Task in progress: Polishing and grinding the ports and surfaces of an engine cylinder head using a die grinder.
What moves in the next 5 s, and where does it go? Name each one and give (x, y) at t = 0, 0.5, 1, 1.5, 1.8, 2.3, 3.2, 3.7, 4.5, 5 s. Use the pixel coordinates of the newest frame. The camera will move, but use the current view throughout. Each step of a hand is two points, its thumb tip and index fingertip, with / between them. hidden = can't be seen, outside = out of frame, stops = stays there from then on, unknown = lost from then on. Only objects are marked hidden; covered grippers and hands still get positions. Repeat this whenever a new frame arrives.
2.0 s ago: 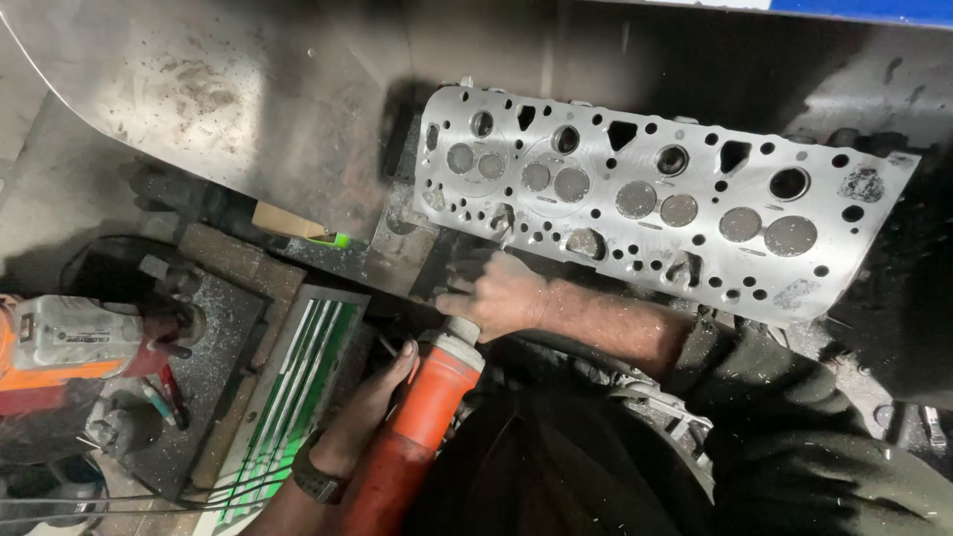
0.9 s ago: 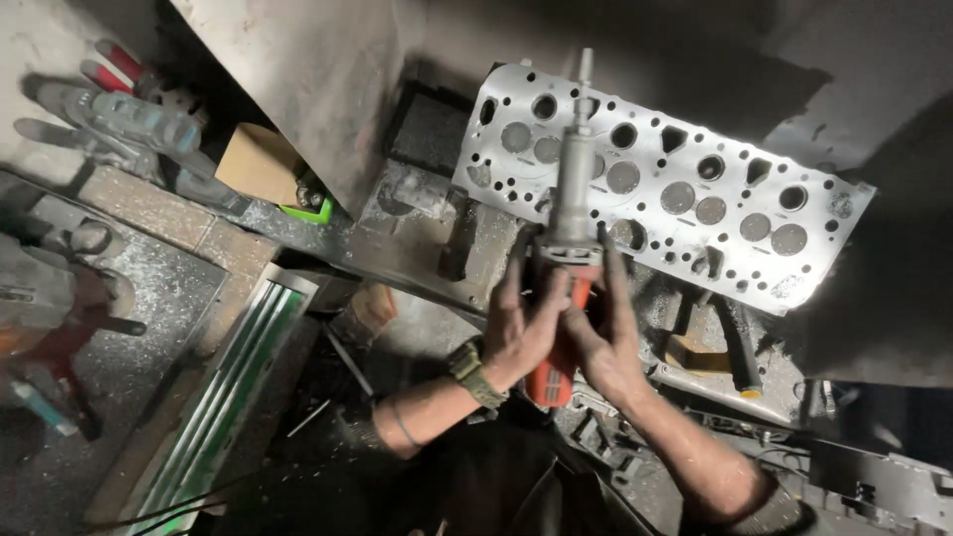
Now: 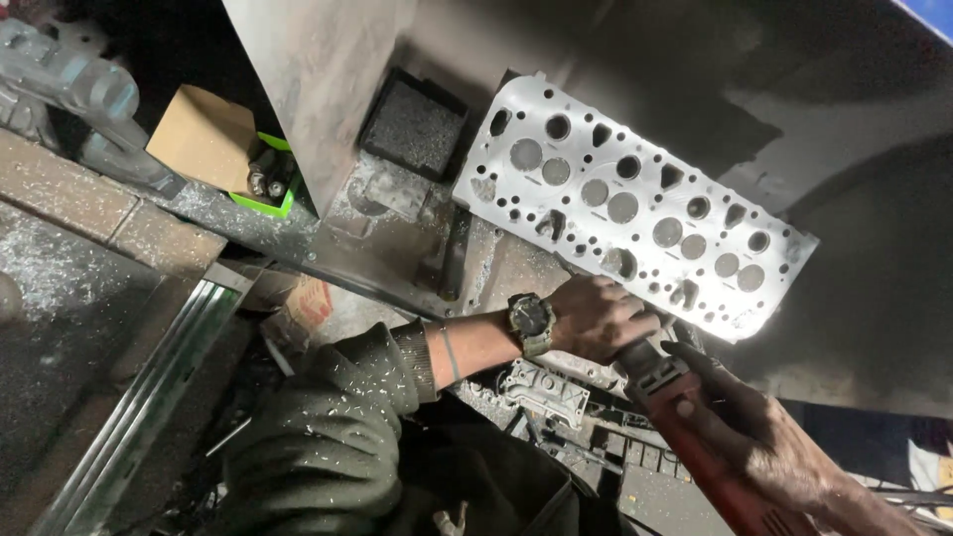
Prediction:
orange die grinder: (677, 399) (665, 392) (645, 398) (648, 399) (649, 396) (649, 386) (671, 353) (684, 315) (668, 360) (657, 368)
left hand: (651, 332)/(654, 318) (641, 325)/(644, 315) (632, 335)/(628, 330) (633, 330)/(633, 328) (635, 333)/(605, 328) (635, 325)/(629, 320) (646, 313)/(638, 295) (652, 291)/(652, 278) (629, 315)/(644, 300) (636, 319)/(636, 304)
right hand: (688, 408)/(666, 349) (680, 398)/(657, 337) (659, 426)/(637, 399) (664, 409)/(657, 363) (665, 402)/(659, 362) (666, 390)/(659, 346) (682, 350)/(658, 355) (680, 316)/(659, 321) (682, 355)/(665, 317) (665, 372)/(653, 326)

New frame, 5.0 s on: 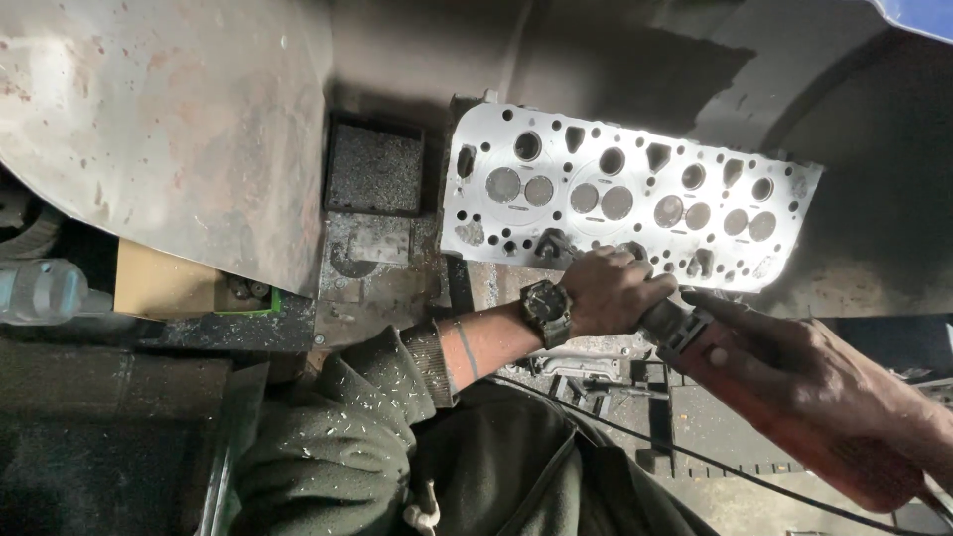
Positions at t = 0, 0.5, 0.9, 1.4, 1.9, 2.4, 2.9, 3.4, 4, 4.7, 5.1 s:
orange die grinder: (703, 347) (693, 360) (686, 371) (673, 387) (665, 396) (659, 400) (652, 401) (656, 404) (663, 396) (691, 354) (669, 368)
left hand: (663, 296)/(659, 282) (655, 293)/(671, 280) (655, 306)/(674, 293) (650, 313)/(636, 315) (648, 331)/(655, 325) (645, 330)/(633, 328) (646, 328)/(635, 326) (645, 330)/(615, 333) (650, 332)/(619, 332) (662, 309)/(662, 288) (643, 313)/(631, 306)
right hand: (720, 358)/(688, 306) (714, 366)/(695, 319) (714, 382)/(688, 334) (698, 402)/(675, 356) (680, 414)/(668, 346) (674, 417)/(664, 352) (671, 418)/(663, 351) (671, 421)/(665, 362) (681, 414)/(667, 353) (712, 362)/(685, 321) (701, 403)/(675, 390)

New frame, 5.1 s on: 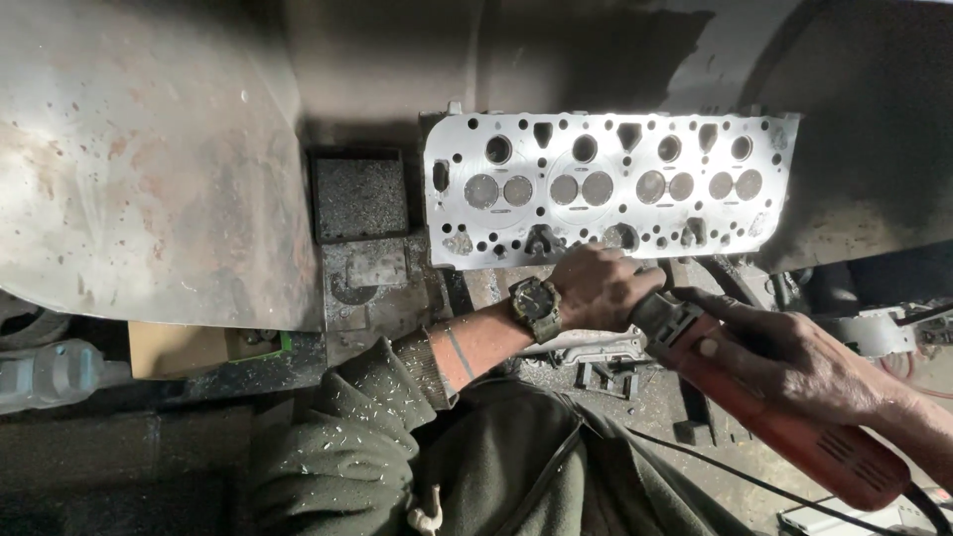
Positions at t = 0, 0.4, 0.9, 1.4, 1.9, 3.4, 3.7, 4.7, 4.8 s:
orange die grinder: (691, 339) (690, 358) (670, 400) (627, 420) (619, 416) (614, 414) (608, 406) (593, 379) (587, 375)
left hand: (656, 289)/(643, 283) (654, 299)/(639, 303) (651, 326)/(628, 319) (616, 332)/(579, 346) (607, 334)/(568, 356) (590, 326)/(561, 343) (593, 335)/(561, 340) (556, 306)/(541, 314) (546, 295)/(533, 310)
right hand: (728, 370)/(699, 362) (711, 369)/(685, 316) (689, 424)/(668, 349) (643, 441)/(628, 377) (635, 446)/(615, 373) (625, 429)/(611, 361) (626, 425)/(607, 360) (607, 394)/(584, 333) (604, 386)/(579, 326)

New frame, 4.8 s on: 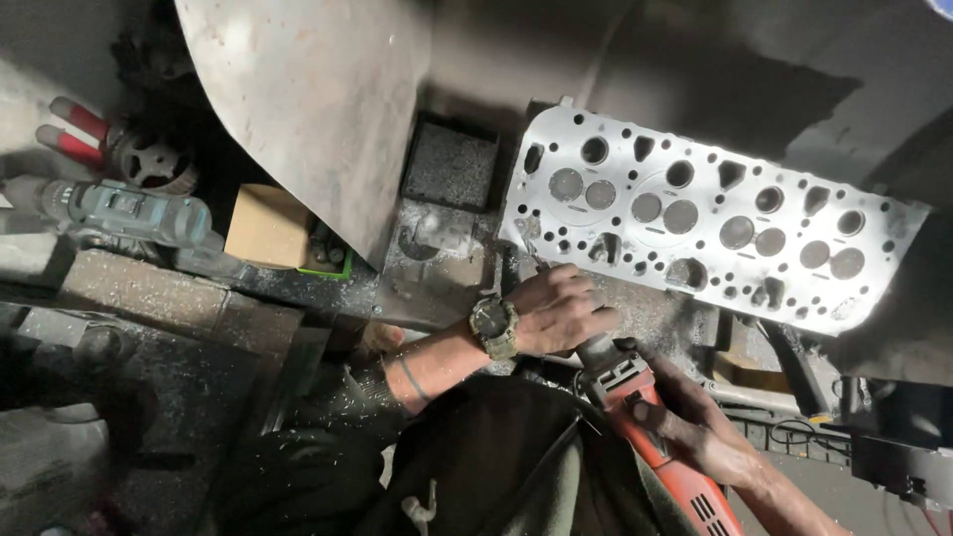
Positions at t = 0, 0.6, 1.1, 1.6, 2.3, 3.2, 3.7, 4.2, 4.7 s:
orange die grinder: (628, 396) (628, 391) (632, 382) (632, 376) (664, 358) (633, 374) (610, 388) (576, 291) (465, 405)
left hand: (612, 309)/(594, 318) (613, 305)/(601, 312) (620, 299)/(620, 301) (612, 298)/(601, 302) (642, 283)/(636, 277) (617, 290)/(623, 295) (598, 298)/(604, 306) (575, 309)/(566, 265) (429, 412)/(446, 425)
right hand: (643, 411)/(634, 349) (637, 405)/(625, 350) (641, 397)/(638, 338) (643, 391)/(644, 332) (676, 369)/(661, 299) (641, 385)/(645, 329) (616, 400)/(626, 339) (584, 287)/(612, 230) (563, 425)/(555, 384)

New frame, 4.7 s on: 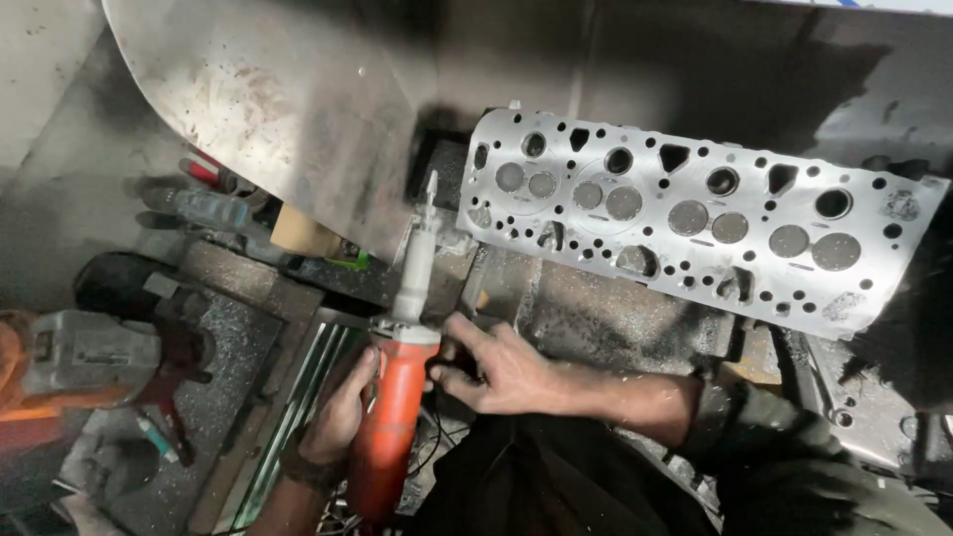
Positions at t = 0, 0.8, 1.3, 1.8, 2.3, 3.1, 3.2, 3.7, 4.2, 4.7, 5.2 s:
orange die grinder: (405, 360) (431, 362) (401, 348) (362, 328) (342, 308) (338, 280) (340, 285) (368, 329) (434, 356) (462, 371) (465, 373)
left hand: (368, 358)/(386, 373) (391, 331)/(437, 365) (366, 330)/(393, 343) (329, 301)/(345, 327) (319, 283)/(350, 292) (330, 253)/(329, 272) (298, 288)/(337, 260) (347, 307)/(365, 308) (399, 347)/(423, 356) (430, 363)/(455, 367) (435, 365)/(455, 381)
right hand: (447, 370)/(436, 329) (439, 316)/(422, 293) (417, 304)/(402, 279) (379, 276)/(394, 264) (366, 255)/(379, 252) (353, 260)/(385, 237) (355, 256)/(384, 240) (379, 281)/(395, 265) (452, 307)/(428, 283) (461, 299)/(456, 297) (466, 305)/(458, 301)

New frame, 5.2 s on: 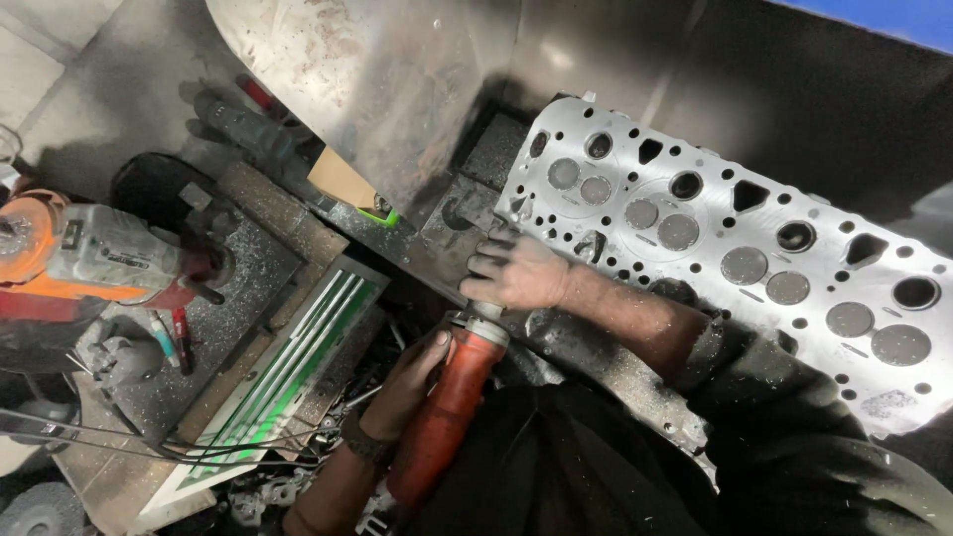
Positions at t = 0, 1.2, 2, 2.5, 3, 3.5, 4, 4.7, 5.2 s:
orange die grinder: (471, 354) (471, 362) (468, 363) (463, 366) (441, 353) (396, 327) (379, 312) stops
left hand: (442, 339)/(458, 360) (446, 344)/(457, 339) (433, 349)/(460, 353) (430, 350)/(452, 361) (430, 330)/(437, 340) (382, 302)/(395, 306) (357, 297)/(383, 300) (356, 303)/(380, 305) (353, 296)/(375, 320)
right hand: (487, 286)/(480, 280) (472, 289)/(452, 285) (484, 285)/(477, 288) (481, 289)/(475, 289) (453, 295)/(448, 282) (413, 269)/(427, 266) (397, 254)/(416, 257) (403, 253)/(415, 256) (413, 256)/(414, 252)

